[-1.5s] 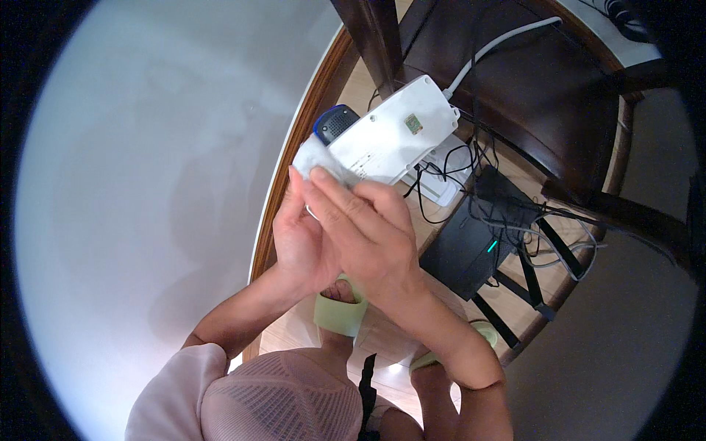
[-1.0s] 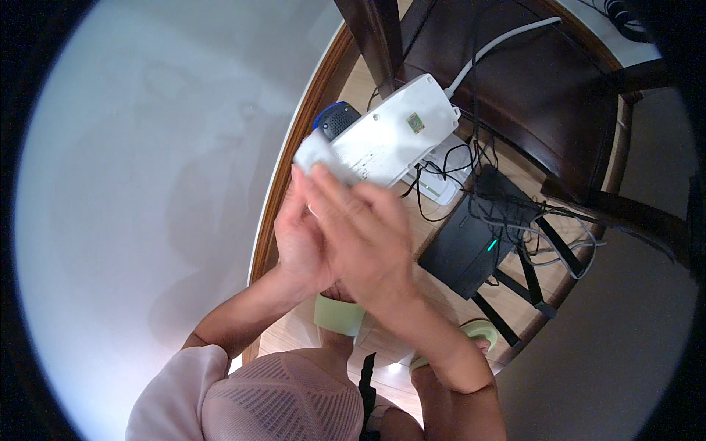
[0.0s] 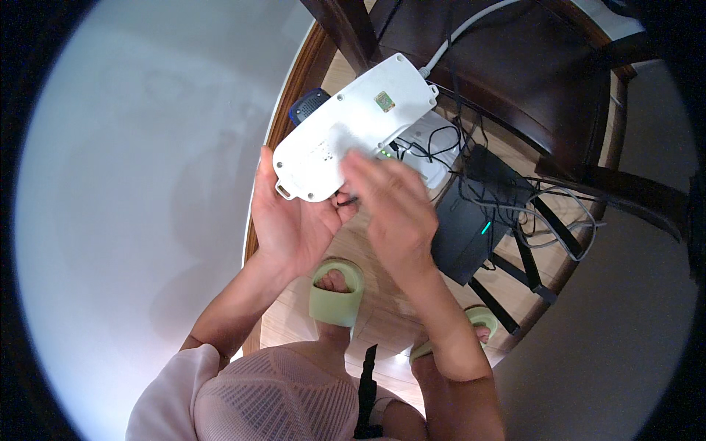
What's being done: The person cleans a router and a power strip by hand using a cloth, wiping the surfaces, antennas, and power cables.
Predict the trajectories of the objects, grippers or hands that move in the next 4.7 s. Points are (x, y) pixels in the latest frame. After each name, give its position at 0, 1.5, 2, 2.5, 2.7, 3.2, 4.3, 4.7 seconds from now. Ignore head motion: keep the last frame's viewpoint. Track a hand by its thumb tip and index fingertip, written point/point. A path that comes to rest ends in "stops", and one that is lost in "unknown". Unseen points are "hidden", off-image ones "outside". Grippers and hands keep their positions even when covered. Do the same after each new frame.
white power strip with plugged adapters: (353, 127) (359, 120) (386, 120) (405, 141) (424, 152) (525, 119) (583, 60) (559, 44)
white cleaning cloth: (351, 149) (346, 161) (329, 151) (430, 129) (475, 202) (487, 253) (520, 218) (547, 191)
left hand: (261, 153)/(329, 140) (268, 139)/(334, 133) (293, 161)/(344, 146) (378, 209)/(342, 151) (424, 233)/(364, 151) (479, 224)/(484, 136) (569, 104)/(570, 47) (542, 91)/(539, 28)
right hand: (352, 205)/(342, 175) (384, 194)/(361, 174) (372, 187)/(340, 164) (446, 172)/(436, 131) (487, 199)/(469, 176) (496, 239)/(486, 237) (531, 196)/(517, 206) (563, 144)/(550, 160)

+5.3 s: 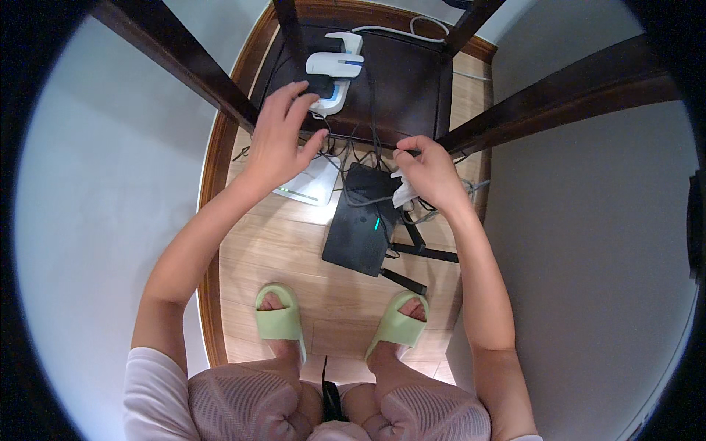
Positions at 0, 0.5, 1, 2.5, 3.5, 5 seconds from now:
white power strip with plugged adapters: (335, 73) (307, 65) (290, 66) stops
white cleaning cloth: (403, 191) (393, 194) (417, 206) (444, 219) (296, 188) (276, 181)
black router with antennas: (362, 219) (362, 219) (362, 219) (313, 272) (301, 238) (308, 214)
left hand: (322, 129)/(314, 89) (311, 96)/(288, 61) (317, 153)/(314, 137) (302, 253)/(305, 254) (278, 250)/(278, 224) (283, 231)/(290, 205)
right hand: (396, 153)/(401, 147) (385, 158)/(389, 152) (401, 172)/(395, 174) (425, 188)/(429, 198) (309, 214)/(308, 201) (280, 241)/(287, 187)

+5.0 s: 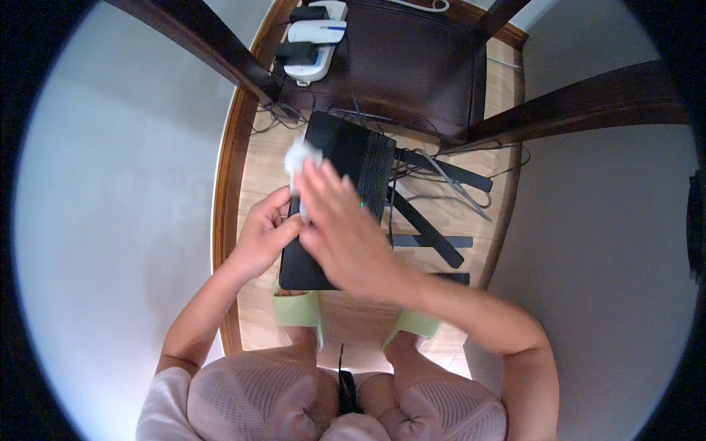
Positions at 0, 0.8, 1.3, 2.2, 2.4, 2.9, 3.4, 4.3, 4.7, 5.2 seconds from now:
white cleaning cloth: (301, 161) (339, 115) (368, 126) (429, 115) (411, 120) (320, 133) (268, 130) (396, 144) (309, 103) (349, 122)
black router with antennas: (336, 198) (336, 201) (335, 208) (337, 138) (332, 145) (322, 148) (344, 159) (315, 144) (345, 179) (342, 191)
left hand: (307, 216)/(314, 188) (315, 219)/(323, 185) (313, 222)/(327, 192) (263, 197)/(298, 172) (270, 177)/(300, 168) (253, 165)/(291, 161) (268, 170)/(301, 173) (239, 164)/(274, 156) (290, 177)/(310, 170) (310, 210)/(318, 186)
right hand: (304, 227)/(313, 168) (344, 130)/(346, 101) (377, 142)/(377, 140) (409, 121)/(408, 112) (400, 132)/(404, 124) (336, 179)/(327, 125) (294, 171)/(275, 141) (389, 166)/(390, 142) (324, 131)/(317, 103) (359, 135)/(350, 124)

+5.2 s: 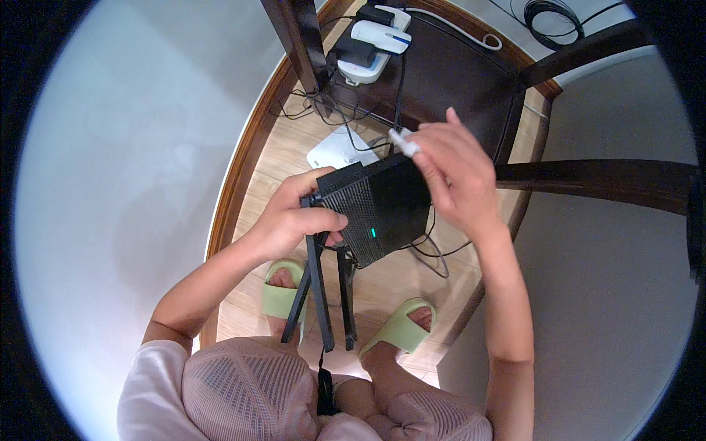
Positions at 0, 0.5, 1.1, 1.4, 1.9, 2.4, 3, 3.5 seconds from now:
white cleaning cloth: (404, 142) (365, 174) (430, 118) (456, 107) (456, 117) (451, 125) (335, 189) (343, 183)
black router with antennas: (377, 206) (372, 218) (406, 203) (393, 196) (399, 196) (393, 208) (374, 215) (374, 207)
left hand: (342, 218)/(352, 194) (354, 220)/(357, 211) (323, 148)/(363, 152) (252, 151)/(265, 140) (322, 214)/(294, 216) (321, 168)/(344, 166) (305, 177)/(323, 184) (289, 177)/(308, 174)
right hand: (410, 157)/(405, 145) (389, 191)/(372, 171) (430, 139)/(427, 116) (459, 120)/(450, 114) (463, 124)/(446, 127) (452, 136)/(445, 133) (351, 223)/(349, 187) (365, 217)/(364, 180)

